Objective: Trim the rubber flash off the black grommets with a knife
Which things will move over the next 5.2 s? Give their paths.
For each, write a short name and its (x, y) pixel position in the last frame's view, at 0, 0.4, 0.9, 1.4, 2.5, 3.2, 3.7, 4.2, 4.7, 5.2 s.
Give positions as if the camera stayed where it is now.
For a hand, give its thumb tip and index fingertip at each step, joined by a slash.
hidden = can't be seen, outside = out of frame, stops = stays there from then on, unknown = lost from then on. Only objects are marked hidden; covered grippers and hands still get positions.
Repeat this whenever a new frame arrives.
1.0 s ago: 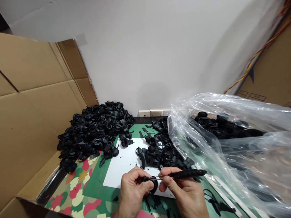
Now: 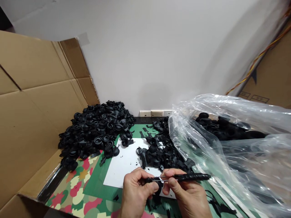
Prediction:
black-handled trimming knife: (184, 177) (183, 177) (206, 192) (204, 173) (192, 171) (202, 178) (211, 196) (206, 193) (191, 187) (195, 181)
black rubber grommet: (156, 186) (157, 186) (169, 204) (154, 182) (151, 178) (154, 179) (159, 184) (159, 184) (159, 183) (155, 181)
left hand: (157, 183)/(156, 183) (158, 185)/(159, 184) (164, 197)/(164, 196) (155, 185)/(156, 180) (152, 181)/(154, 178) (156, 182)/(158, 178) (162, 187)/(165, 184) (161, 187)/(165, 184) (158, 184)/(163, 182) (158, 184)/(160, 180)
right hand: (168, 176)/(166, 174) (169, 175)/(165, 174) (176, 177)/(177, 178) (179, 170)/(177, 169) (179, 173)/(173, 175) (188, 179)/(181, 182) (186, 193)/(178, 187) (181, 190)/(174, 187) (180, 189)/(174, 197) (181, 181)/(172, 179)

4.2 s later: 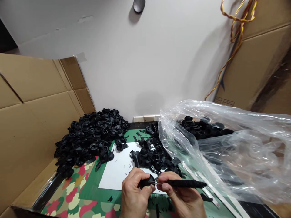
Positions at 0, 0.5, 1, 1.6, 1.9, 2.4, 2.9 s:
black-handled trimming knife: (183, 183) (171, 178) (176, 174) (177, 175) (168, 173) (179, 167) (162, 167)
black rubber grommet: (148, 182) (148, 180) (146, 179) (148, 180) (147, 180) (145, 177) (149, 174)
left hand: (150, 184)/(153, 181) (148, 182)/(152, 179) (148, 182)/(149, 178) (150, 184)/(151, 179) (149, 181)/(151, 178) (148, 179)/(148, 176) unknown
right hand: (163, 182)/(160, 182) (161, 180)/(158, 189) (164, 174)/(159, 175) (162, 174)/(159, 175) (160, 173)/(157, 182) (167, 169)/(163, 175) (153, 171)/(149, 173)

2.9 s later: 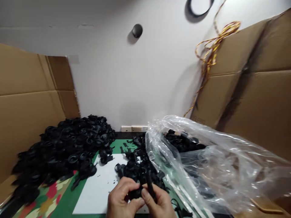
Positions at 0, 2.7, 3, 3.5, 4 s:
black-handled trimming knife: (150, 185) hidden (148, 162) (132, 171) (143, 153)
black rubber grommet: hidden (124, 173) (122, 176) (123, 178) (105, 185)

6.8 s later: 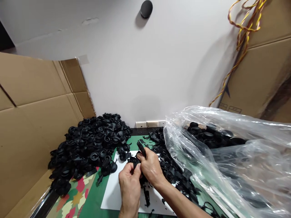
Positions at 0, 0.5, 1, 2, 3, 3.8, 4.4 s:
black-handled trimming knife: (142, 149) (155, 143) (167, 157) (154, 152) (150, 172) (167, 153) (162, 168)
black rubber grommet: (136, 163) (140, 169) (141, 172) (147, 177) (143, 182) (144, 175) (144, 163)
black rubber grommet with flash: (133, 160) (132, 157) (141, 159) (146, 155) (149, 157) stops
left hand: (141, 162)/(136, 174) (141, 166)/(143, 174) (144, 169)/(144, 176) (151, 178)/(152, 191) (151, 178)/(153, 182) (149, 179)/(146, 180) (142, 163)/(145, 165)
right hand: (139, 155)/(140, 159) (153, 145)/(156, 150) (160, 158)/(159, 159) (154, 155)/(153, 159) (154, 173)/(153, 179) (164, 153)/(163, 157) (152, 167)/(150, 167)

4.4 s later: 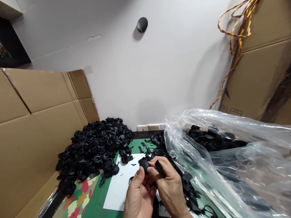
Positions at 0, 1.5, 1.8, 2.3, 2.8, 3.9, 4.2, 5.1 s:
black-handled trimming knife: (161, 170) (165, 162) (161, 172) (166, 190) (154, 213) (149, 185) (149, 185) (153, 187)
black rubber grommet: (144, 165) (144, 178) (147, 183) (147, 187) (147, 191) (138, 183) (140, 184) (144, 187)
left hand: (142, 165)/(145, 166) (141, 173)/(143, 181) (152, 183)/(148, 186) (154, 193)/(147, 180) (156, 199)/(150, 184) (141, 181)/(141, 178) (146, 182)/(144, 176) (145, 178)/(147, 182)
right hand: (151, 168)/(149, 169) (157, 163)/(158, 168) (152, 179)/(154, 182) (154, 186)/(153, 190) (159, 191)/(155, 199) (146, 188)/(142, 183) (151, 180)/(146, 186) (162, 179)/(157, 181)

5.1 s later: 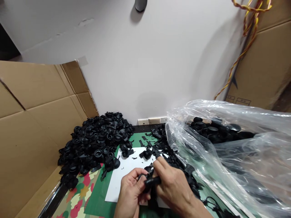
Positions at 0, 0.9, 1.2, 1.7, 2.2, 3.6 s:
black-handled trimming knife: (153, 181) (148, 182) (159, 182) (177, 170) (173, 173) (186, 171)
black rubber grommet: (144, 181) (141, 179) (139, 179) (135, 179) (135, 184) (143, 187)
left hand: (145, 173)/(147, 176) (137, 173)/(142, 173) (133, 172)/(134, 173) (130, 171)/(136, 173) (131, 179)/(136, 182) (141, 183)/(144, 178)
right hand: (162, 173)/(157, 175) (152, 177)/(147, 180) (162, 172)/(160, 178) (168, 167)/(175, 177) (168, 170)/(169, 175) (177, 170)/(175, 175)

